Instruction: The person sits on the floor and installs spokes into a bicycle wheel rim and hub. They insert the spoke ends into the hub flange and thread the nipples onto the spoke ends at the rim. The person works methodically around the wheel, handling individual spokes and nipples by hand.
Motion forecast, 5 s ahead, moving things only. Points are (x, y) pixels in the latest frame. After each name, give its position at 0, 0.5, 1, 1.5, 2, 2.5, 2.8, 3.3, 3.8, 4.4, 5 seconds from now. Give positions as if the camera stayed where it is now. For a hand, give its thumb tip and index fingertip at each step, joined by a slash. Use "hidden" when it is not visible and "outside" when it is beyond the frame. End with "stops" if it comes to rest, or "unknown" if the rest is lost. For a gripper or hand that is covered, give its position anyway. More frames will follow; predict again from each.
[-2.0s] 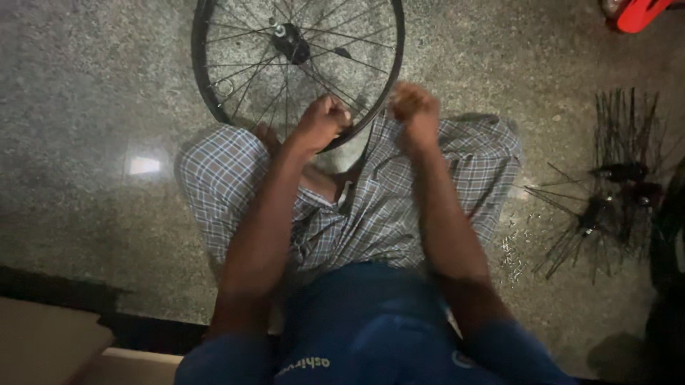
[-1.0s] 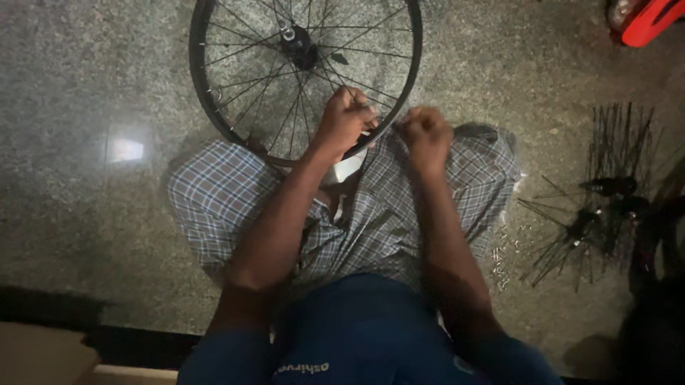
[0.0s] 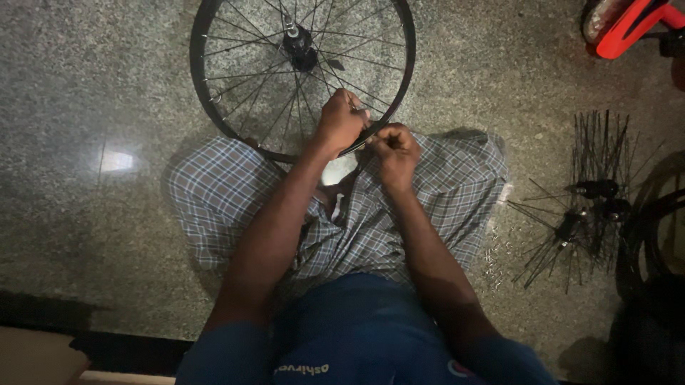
left hand: (368, 110)/(359, 104) (368, 112)/(358, 107) (367, 111)/(348, 107) (365, 122)/(357, 125) (372, 118)/(360, 125) (362, 130)/(362, 131) (367, 121)/(359, 125) (369, 123)/(363, 123) (371, 116)/(363, 120) (373, 123)/(374, 128) (370, 121)/(371, 120)

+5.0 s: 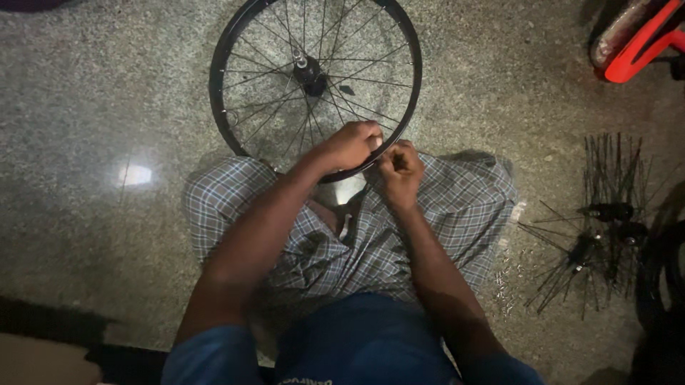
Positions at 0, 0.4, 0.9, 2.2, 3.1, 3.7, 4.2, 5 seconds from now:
left hand: (377, 143)/(378, 141) (383, 143)/(381, 147) (378, 148)/(377, 150) (382, 144)/(376, 145) (374, 145)/(368, 148) (375, 129)/(371, 125) (390, 132)/(385, 131) (379, 130)/(371, 133)
right hand: (382, 155)/(387, 154) (386, 158)/(390, 156) (386, 158)/(390, 156) (382, 159)/(389, 159) (378, 162)/(384, 157) (393, 149)/(413, 122) (463, 167)/(464, 148) (510, 244)/(515, 246)

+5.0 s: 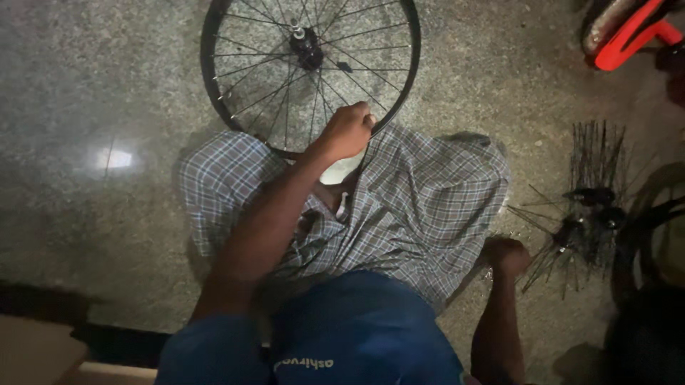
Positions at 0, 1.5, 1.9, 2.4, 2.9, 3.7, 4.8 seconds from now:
left hand: (374, 117)/(366, 120) (377, 118)/(375, 123) (378, 119)/(374, 121) (377, 119)/(375, 122) (374, 123)/(372, 126) (377, 119)/(374, 124) (379, 123)/(376, 131)
right hand: (499, 234)/(504, 236) (470, 184)/(469, 176) (469, 185)/(472, 178) (464, 179)/(465, 177) (396, 132)/(402, 128) (379, 141)/(385, 137) (386, 140)/(392, 137)

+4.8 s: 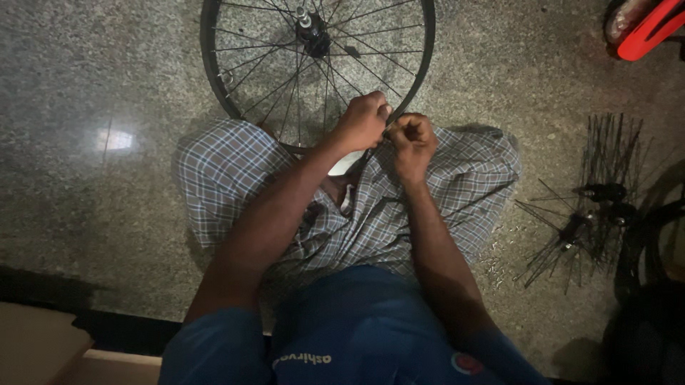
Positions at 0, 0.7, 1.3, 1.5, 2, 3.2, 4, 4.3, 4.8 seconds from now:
right hand: (395, 126)/(402, 123) (395, 127)/(402, 125) (393, 125)/(401, 123) (389, 128)/(392, 124) (387, 131)/(390, 127) stops

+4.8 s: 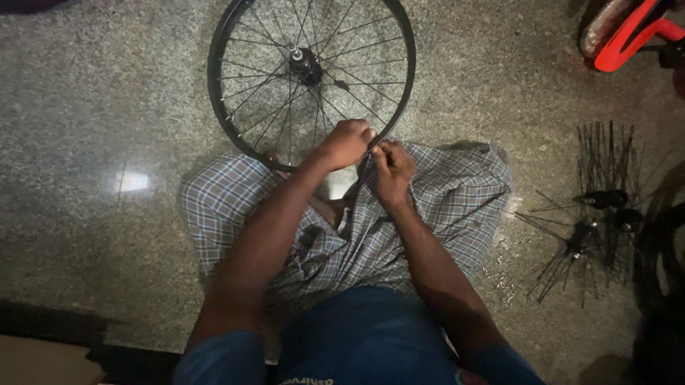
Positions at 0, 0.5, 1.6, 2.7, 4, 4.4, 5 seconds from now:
black spoked bicycle wheel: (308, 67) (311, 64) (369, 50) (555, 56) stops
bare black bicycle rim: hidden hidden hidden hidden hidden (419, 157) (365, 112)
left hand: (373, 130)/(367, 136) (375, 135)/(372, 137) (383, 152)/(379, 139) (391, 164)/(391, 161) (379, 133)/(375, 147) (259, 118)/(306, 130) (273, 112)/(268, 101)
right hand: (377, 149)/(380, 148) (377, 149)/(378, 147) (436, 106)/(441, 97) outside unknown

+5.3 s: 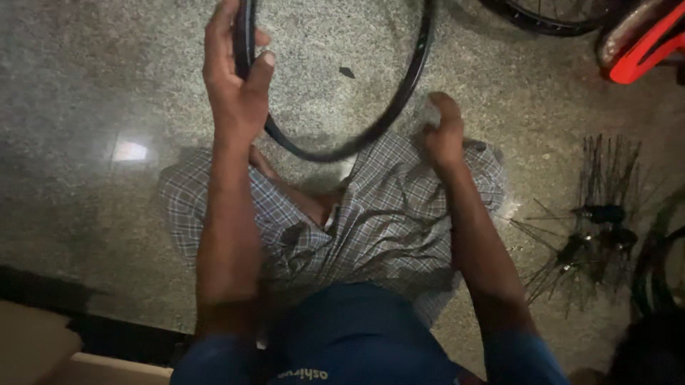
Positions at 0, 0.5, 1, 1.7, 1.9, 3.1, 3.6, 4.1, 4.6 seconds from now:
bare black bicycle rim: (335, 59) (400, 77) (393, 64) (375, 64) (350, 63) (318, 60) (340, 64) (336, 68) (338, 60)
left hand: (266, 57)/(231, 14) (295, 62)/(322, 19) (263, 69)/(263, 47) (248, 74)/(251, 65) (239, 63)/(238, 59) (240, 57)/(244, 53) (288, 62)/(296, 57) (294, 76)/(295, 72) (307, 83)/(307, 79)
right hand: (424, 125)/(434, 92) (438, 91)/(448, 87) (417, 91)/(418, 88) (408, 101)/(409, 104) (404, 105)/(407, 101) (511, 195)/(522, 190) (575, 270)/(603, 281) (576, 255)/(588, 267) (563, 266)/(570, 263)

